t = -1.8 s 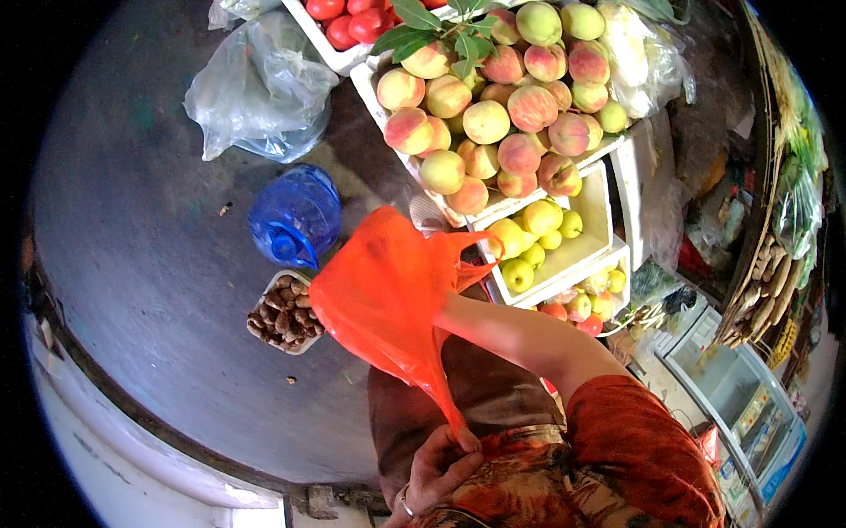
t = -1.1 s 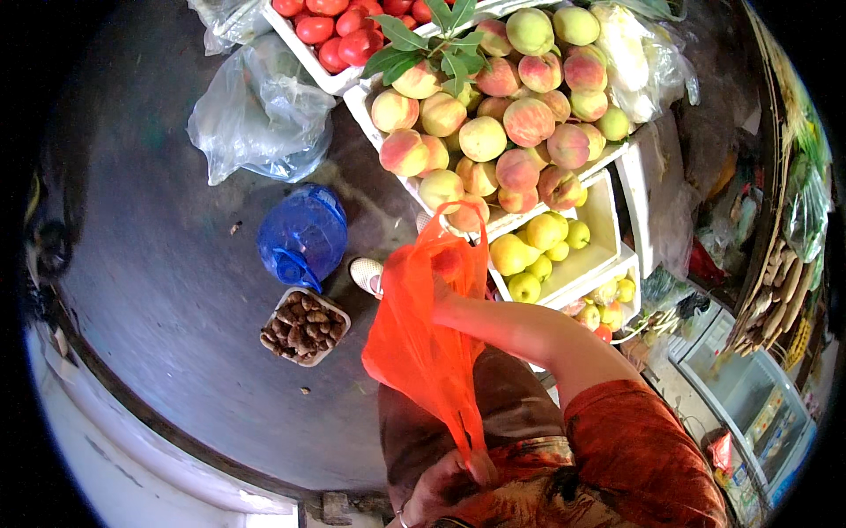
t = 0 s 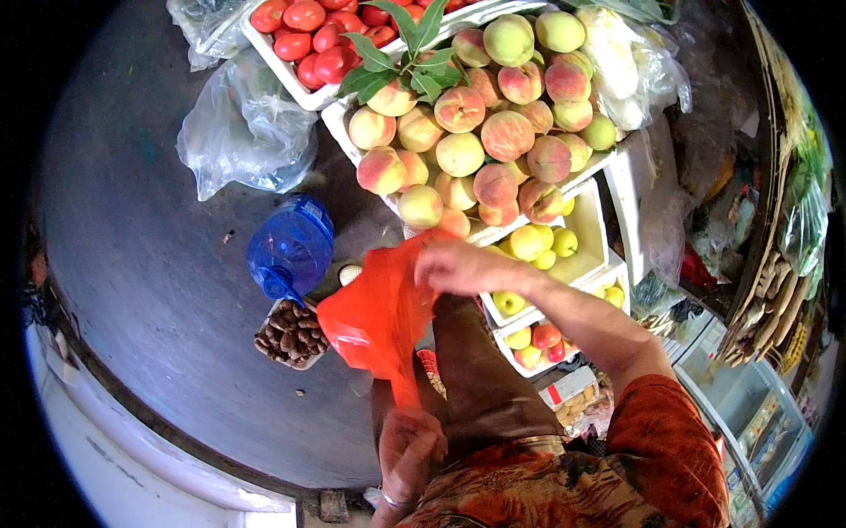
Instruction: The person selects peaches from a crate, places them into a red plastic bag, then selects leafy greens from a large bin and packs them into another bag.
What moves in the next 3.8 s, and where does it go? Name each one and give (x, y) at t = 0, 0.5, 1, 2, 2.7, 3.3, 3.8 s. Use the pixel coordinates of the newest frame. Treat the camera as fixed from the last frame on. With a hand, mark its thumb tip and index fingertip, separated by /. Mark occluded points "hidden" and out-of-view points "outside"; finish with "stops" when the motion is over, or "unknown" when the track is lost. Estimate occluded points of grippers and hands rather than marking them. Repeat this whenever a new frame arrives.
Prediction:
red plastic bag: (377, 310) (412, 335) (412, 351) (393, 298) (398, 302) stops
pink and yellow peach: hidden hidden hidden (475, 192) (499, 89) (489, 76) (501, 89)
left hand: (431, 438)/(423, 419) (478, 510)/(481, 492) (428, 510)/(439, 502) (375, 372)/(378, 363) (394, 386)/(396, 376) (398, 385)/(402, 373) (395, 392)/(400, 384)
right hand: (432, 283)/(422, 278) (410, 314)/(409, 302) (424, 308)/(421, 294) (493, 165)/(467, 168) (496, 101)/(512, 74) (495, 77)/(515, 58) (508, 96)/(541, 81)

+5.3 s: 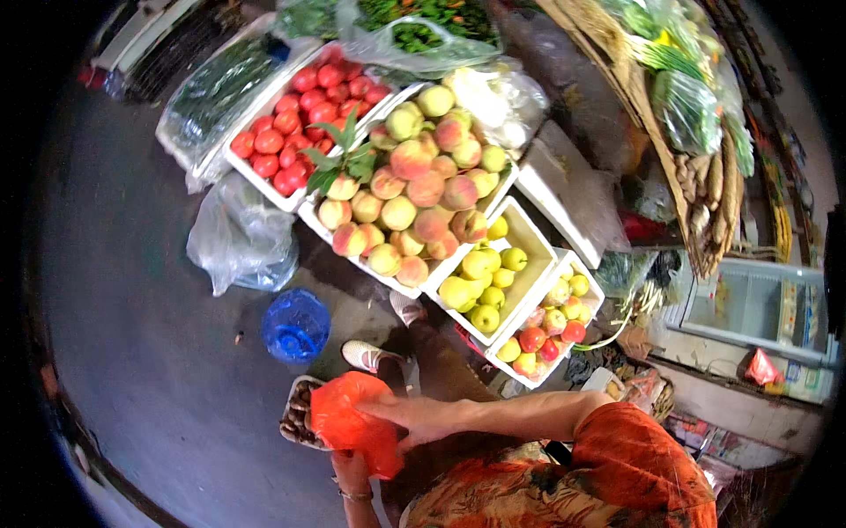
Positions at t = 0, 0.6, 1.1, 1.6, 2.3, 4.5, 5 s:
red plastic bag: (354, 417) (434, 382) (438, 377) (466, 380) (432, 362) (475, 346) (475, 346)
left hand: (360, 445)/(353, 427) (441, 425)/(397, 388) (435, 392)/(426, 373) (464, 394)/(456, 379) (439, 415)/(429, 402) (456, 438)/(457, 418) (504, 438)/(505, 427)
right hand: (401, 450)/(360, 407) (448, 391)/(438, 390) (497, 352)/(477, 337) (484, 387)/(472, 381) (449, 374)/(438, 361) (496, 460)/(492, 454) (494, 461)/(489, 457)

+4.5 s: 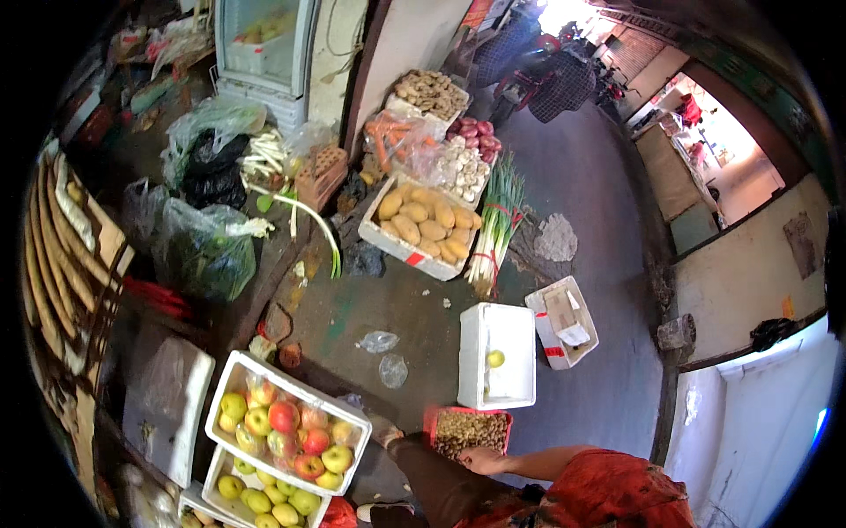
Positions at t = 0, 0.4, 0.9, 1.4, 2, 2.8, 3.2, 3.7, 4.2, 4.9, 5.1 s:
clear plastic bag of leafy greens: (205, 251) (205, 251) (205, 251) (205, 251) (205, 251) (203, 252) (199, 249) (202, 236) (211, 240) (191, 222) (193, 223)
left hand: outside (417, 526)/(406, 519) (434, 463)/(422, 458) (398, 371)/(390, 364) (345, 344)/(337, 340) (228, 273)/(221, 287) (198, 246)/(193, 254) (194, 213)/(191, 235) (201, 224)/(194, 262) (205, 213)/(194, 255) (198, 219)/(189, 263)
right hand: (466, 466)/(460, 462) (474, 444)/(471, 441) (481, 378)/(478, 378) (430, 313)/(425, 314) (263, 256)/(265, 248) (250, 268)/(244, 278) (219, 258)/(217, 266) (198, 201)/(204, 188) (198, 201)/(199, 211) (229, 273)/(213, 268) (224, 253)/(213, 251)

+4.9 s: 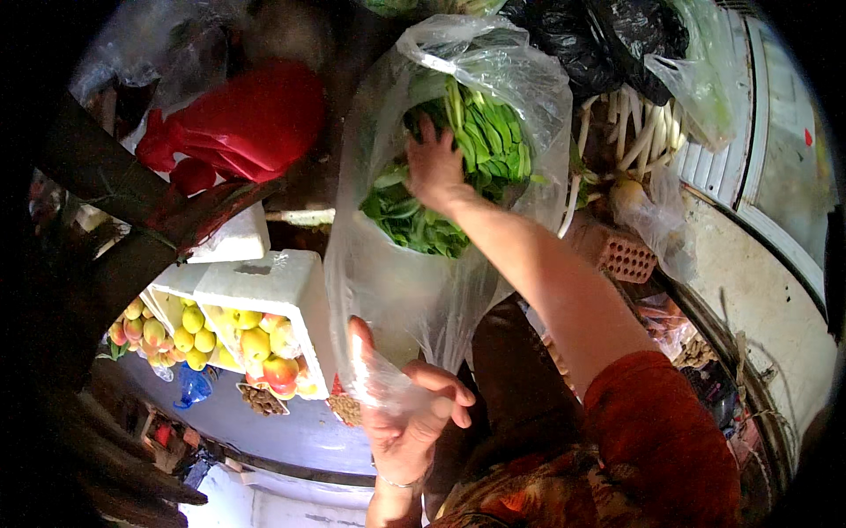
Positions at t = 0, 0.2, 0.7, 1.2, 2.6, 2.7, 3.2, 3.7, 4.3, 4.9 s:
clear plastic bag of leafy greens: (443, 178) (442, 184) (453, 200) (455, 187) (432, 206) (434, 204) (426, 223) (437, 215) (445, 224) (441, 213)
left hand: (448, 401)/(350, 323) (425, 388)/(327, 321) (436, 392)/(331, 310) (468, 421)/(374, 337) (432, 401)/(350, 331) (432, 403)/(350, 331) (423, 402)/(346, 328) (429, 397)/(343, 316) (458, 417)/(375, 325) (428, 418)/(357, 339)
right hand: (407, 176)/(402, 132) (438, 148)/(434, 116) (519, 139)/(535, 104) (410, 228)/(382, 192) (421, 199)/(411, 193) (436, 204)/(420, 194) (491, 210)/(479, 197) (508, 165)/(495, 165) (453, 175)/(452, 152) (443, 252)/(431, 246)

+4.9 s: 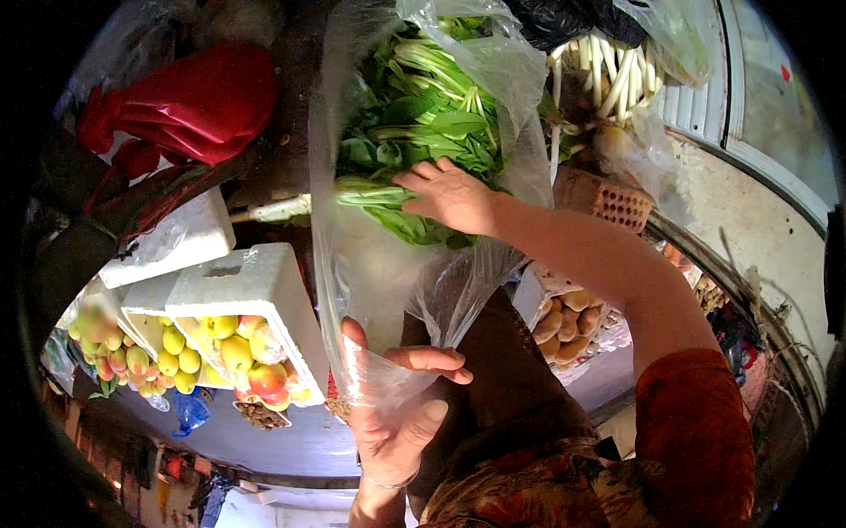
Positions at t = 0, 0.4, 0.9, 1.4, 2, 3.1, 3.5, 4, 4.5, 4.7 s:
clear plastic bag of leafy greens: (423, 158) (419, 158) (424, 160) (422, 167) (423, 138) stops
bok choy bunch: hidden hidden hidden (366, 185) (376, 342) (364, 459) (382, 451) (415, 444) (408, 486) (401, 488)
small bok choy leaf: hidden hidden hidden hidden hidden hidden hidden hidden (505, 353) (557, 284)
left hand: (442, 405)/(338, 315) (420, 396)/(330, 314) (431, 398)/(341, 317) (426, 399)/(363, 327) (359, 441)/(297, 371) (393, 439)/(325, 416) (405, 435)/(347, 419) (432, 432)/(378, 417) (337, 511)/(332, 422) (314, 520)/(326, 415)
right hand: (429, 216)/(414, 212) (467, 192)/(429, 184) (358, 171)/(351, 162) (385, 186)/(378, 165) (447, 376)/(412, 323) (364, 467)/(344, 450) (391, 456)/(372, 444) (433, 433)/(424, 433) (548, 332)/(543, 322) (574, 292)/(569, 275)

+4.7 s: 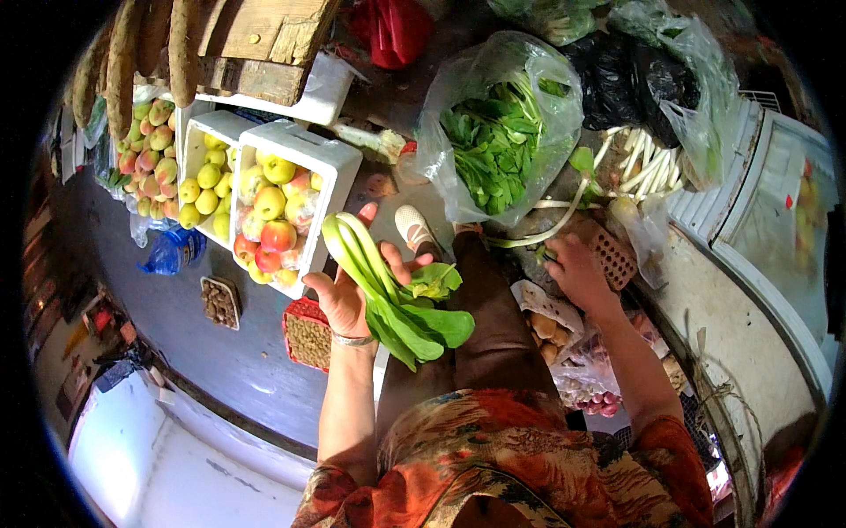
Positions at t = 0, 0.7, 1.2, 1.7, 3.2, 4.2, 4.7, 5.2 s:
bok choy bunch: (386, 293) (404, 294) (383, 285) (466, 233) (482, 198) (446, 279) (431, 293) (421, 302)
left hand: (299, 280)/(373, 209) (383, 274)/(388, 210) (366, 261)/(373, 217) (484, 215)/(475, 202) (486, 199)/(483, 174) (446, 305)/(457, 250) (425, 319)/(451, 264) (425, 339)/(436, 285)
right hand: (552, 264)/(552, 251) (453, 282)/(456, 268) (543, 252)/(542, 247) (470, 171)/(466, 155) (495, 269)/(512, 211) (548, 235)/(542, 228) (516, 199)/(518, 182) (489, 159)/(494, 151)

